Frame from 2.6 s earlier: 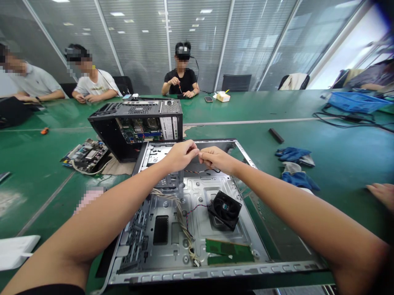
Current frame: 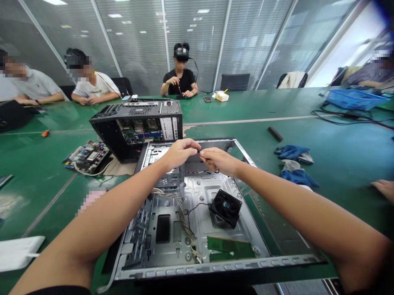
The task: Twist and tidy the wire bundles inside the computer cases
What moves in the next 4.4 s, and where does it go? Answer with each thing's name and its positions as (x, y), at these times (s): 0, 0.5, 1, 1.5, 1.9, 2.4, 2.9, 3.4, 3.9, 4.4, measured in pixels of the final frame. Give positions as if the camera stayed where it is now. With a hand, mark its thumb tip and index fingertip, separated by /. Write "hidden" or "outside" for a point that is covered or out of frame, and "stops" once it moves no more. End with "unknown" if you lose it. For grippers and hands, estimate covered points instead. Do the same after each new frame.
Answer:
left hand: (196, 151)/(200, 151) (197, 152)/(194, 159) (198, 152)/(196, 158) (198, 153)/(197, 158) (198, 153)/(196, 158) (199, 151)/(200, 154) (198, 150)/(197, 156) (198, 151)/(199, 153) (200, 153)/(204, 153) (202, 155)/(198, 154)
right hand: (199, 153)/(207, 160) (198, 159)/(202, 167) (200, 158)/(204, 166) (199, 156)/(200, 165) (199, 159)/(205, 168) (201, 153)/(199, 168) (200, 156)/(205, 168) (198, 157)/(205, 166) (204, 153)/(217, 160) (203, 153)/(215, 161)

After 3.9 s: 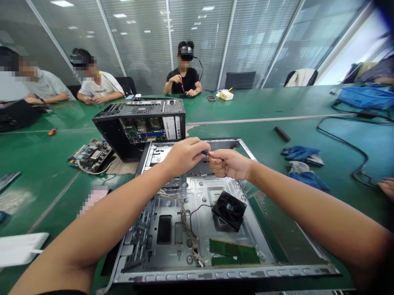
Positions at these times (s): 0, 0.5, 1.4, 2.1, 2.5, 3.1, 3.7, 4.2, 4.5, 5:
left hand: (204, 154)/(207, 153) (205, 156)/(201, 154) (205, 156)/(201, 156) (201, 156)/(200, 154) stops
right hand: (208, 154)/(221, 161) (207, 153)/(219, 162) (209, 153)/(219, 160) (204, 156)/(211, 164) (203, 156)/(211, 164) (203, 156)/(205, 164) (202, 157)/(206, 165) (203, 157)/(203, 166) (202, 157)/(208, 166) (203, 158)/(208, 164)

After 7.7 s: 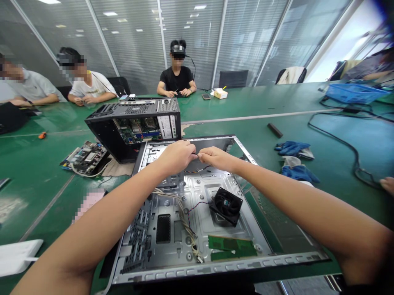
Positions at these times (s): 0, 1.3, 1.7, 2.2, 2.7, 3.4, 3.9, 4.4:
left hand: (195, 156)/(191, 156) (194, 154)/(193, 155) (196, 154)/(197, 153) (196, 154)/(196, 152) (198, 155)/(193, 156) (196, 155)/(192, 161) (195, 153)/(190, 163) (198, 158)/(197, 152)

